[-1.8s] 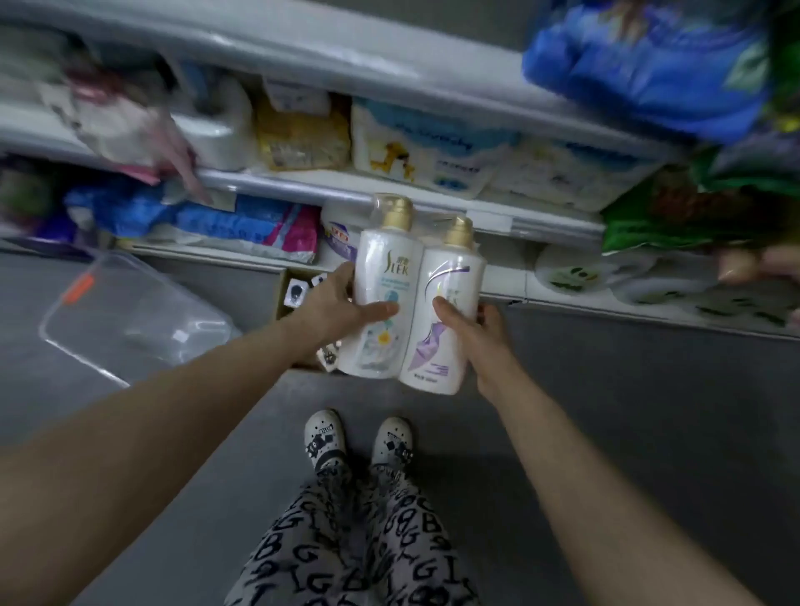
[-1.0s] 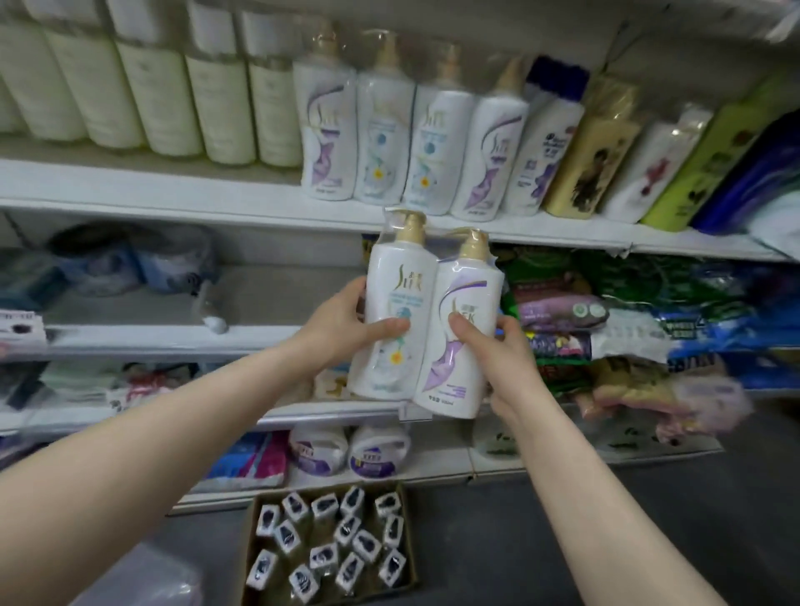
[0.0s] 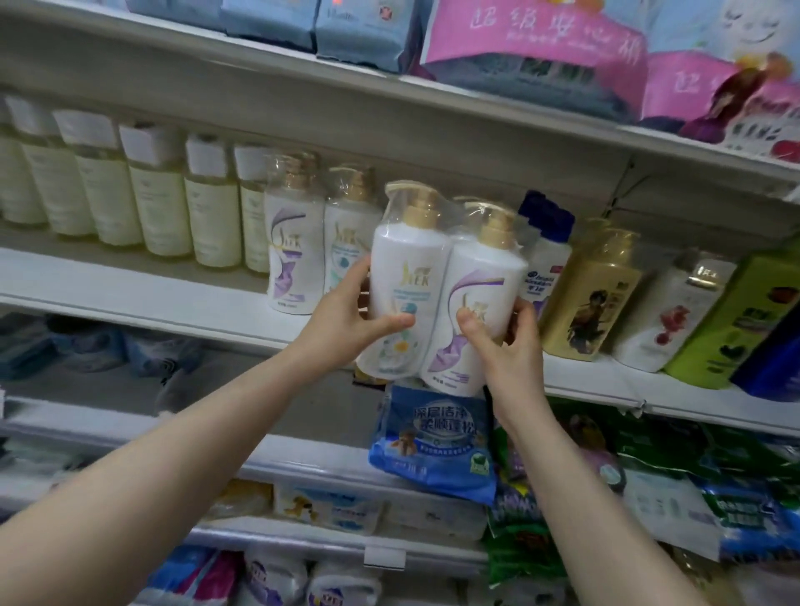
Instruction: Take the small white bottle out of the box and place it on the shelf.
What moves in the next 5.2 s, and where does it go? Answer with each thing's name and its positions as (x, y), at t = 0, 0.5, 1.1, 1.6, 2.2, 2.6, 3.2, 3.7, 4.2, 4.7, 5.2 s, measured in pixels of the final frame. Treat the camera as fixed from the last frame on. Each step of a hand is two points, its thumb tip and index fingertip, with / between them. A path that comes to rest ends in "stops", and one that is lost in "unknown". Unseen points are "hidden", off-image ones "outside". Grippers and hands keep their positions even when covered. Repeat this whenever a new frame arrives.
twin pack of white pump bottles: (440, 300) (441, 296) (440, 297) (441, 287) (440, 272) (440, 268) (409, 295) stops
left hand: (412, 318)/(393, 264) (415, 312)/(403, 264) (395, 340)/(398, 286) (398, 329)/(406, 278) (393, 313)/(412, 268) (388, 331)/(404, 282) (310, 440)/(320, 406) (216, 603)/(230, 566) outside outside outside
right hand: (457, 310)/(491, 293) (459, 310)/(490, 290) (449, 347)/(470, 311) (453, 335)/(462, 303) (454, 327)/(458, 287) (457, 332)/(455, 302) (363, 439)/(362, 410) outside/(258, 588) outside outside outside

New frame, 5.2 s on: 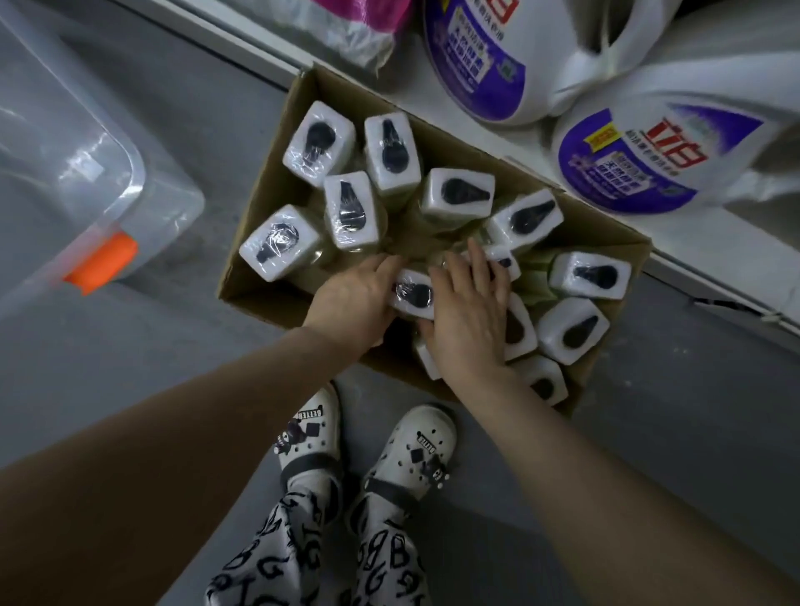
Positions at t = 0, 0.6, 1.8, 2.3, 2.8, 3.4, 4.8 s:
pale yellow bottle with white cap: (412, 294) (423, 311) hidden hidden hidden hidden hidden
left hand: (389, 309)/(399, 261) (398, 327)/(407, 271) unknown
right hand: (430, 323)/(440, 272) (426, 344)/(439, 285) unknown

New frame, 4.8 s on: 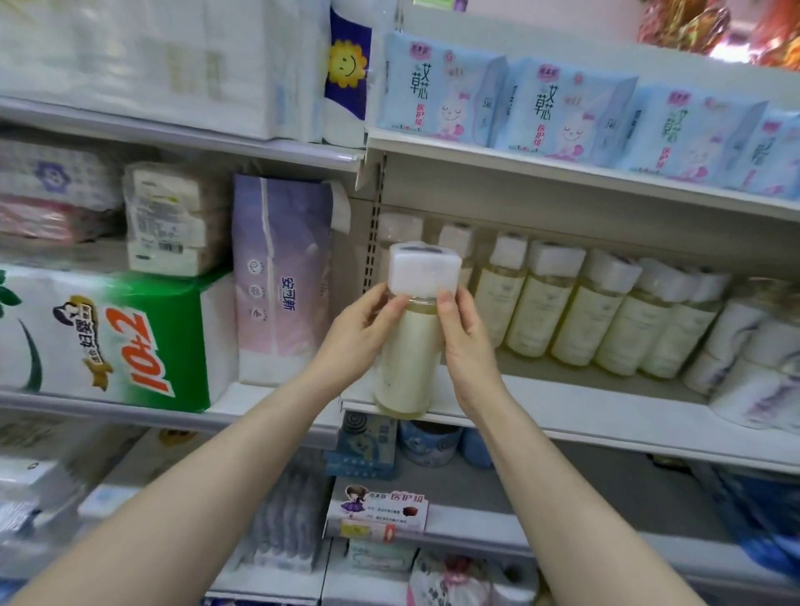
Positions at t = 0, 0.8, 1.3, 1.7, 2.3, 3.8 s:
pale yellow bottle with white cap: (412, 335) (398, 322) (387, 308) (386, 289) (390, 279) (528, 384)
left hand: (407, 299)/(415, 289) (378, 372)/(374, 332) (379, 364)/(366, 318) (371, 348)/(362, 303) (374, 347)/(365, 295) (694, 604)/(680, 565)
right hand: (440, 292)/(438, 275) (392, 369)/(418, 329) (380, 363)/(410, 326) (376, 341)/(406, 317) (382, 333)/(406, 305) outside/(701, 574)

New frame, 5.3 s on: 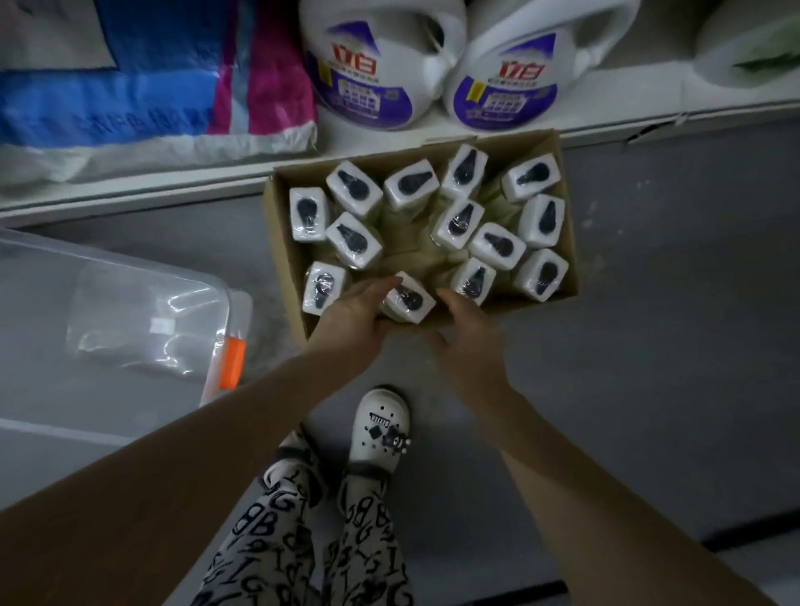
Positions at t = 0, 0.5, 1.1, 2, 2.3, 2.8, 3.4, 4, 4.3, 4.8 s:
left hand: (384, 320)/(396, 275) (410, 321)/(414, 273) (399, 326)/(405, 282) unknown
right hand: (431, 333)/(437, 291) (403, 318)/(420, 290) (414, 328)/(421, 306) unknown

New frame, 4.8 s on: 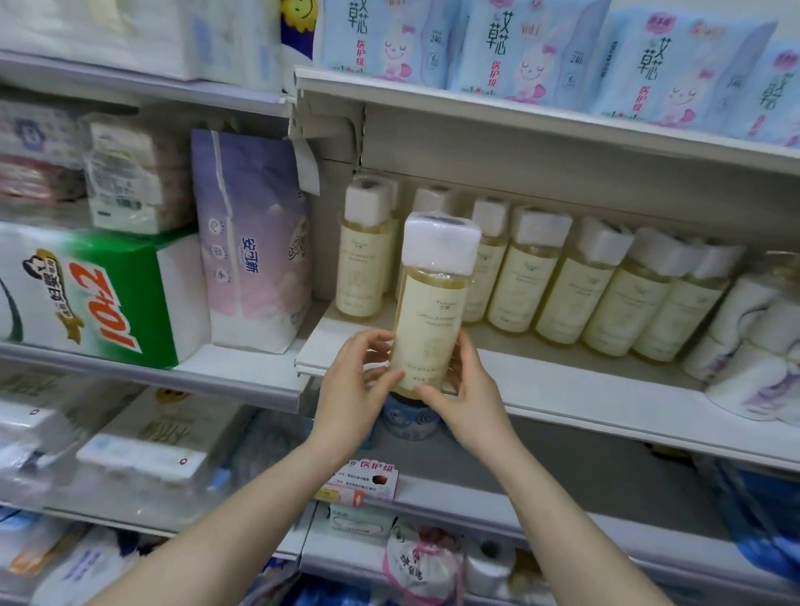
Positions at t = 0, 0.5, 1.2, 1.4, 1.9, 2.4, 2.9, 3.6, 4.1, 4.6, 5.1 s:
pale yellow bottle with white cap: (429, 310) (419, 283) (418, 265) (419, 264) (418, 244) stops
left hand: (400, 370)/(394, 336) (395, 352)/(390, 299) (395, 333)/(391, 301) (396, 334)/(391, 303) (438, 348)/(446, 313) (617, 454)/(626, 431) outside outside outside outside outside
right hand: (414, 387)/(441, 323) (396, 352)/(434, 311) (395, 326)/(432, 299) (397, 324)/(434, 296) (466, 359)/(484, 321) (639, 474)/(639, 437) outside outside outside outside outside

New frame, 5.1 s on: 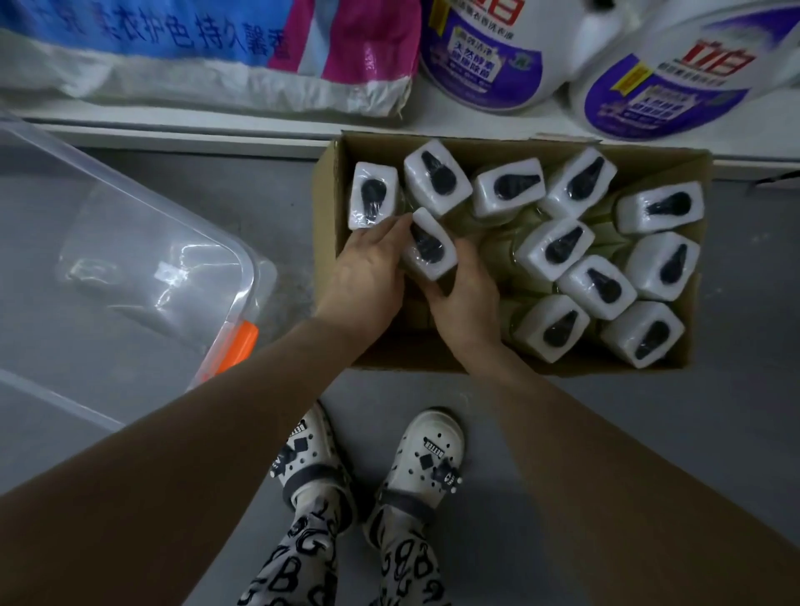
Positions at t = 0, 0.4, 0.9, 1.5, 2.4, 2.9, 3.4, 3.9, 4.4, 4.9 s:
pale yellow bottle with white cap: (428, 245) (459, 279) (705, 327) hidden hidden hidden hidden hidden hidden hidden
left hand: (397, 263)/(411, 215) (425, 288)/(440, 223) (601, 396)/(617, 153) unknown
right hand: (418, 275)/(440, 243) (456, 306)/(479, 274) (713, 441)/(754, 261) unknown

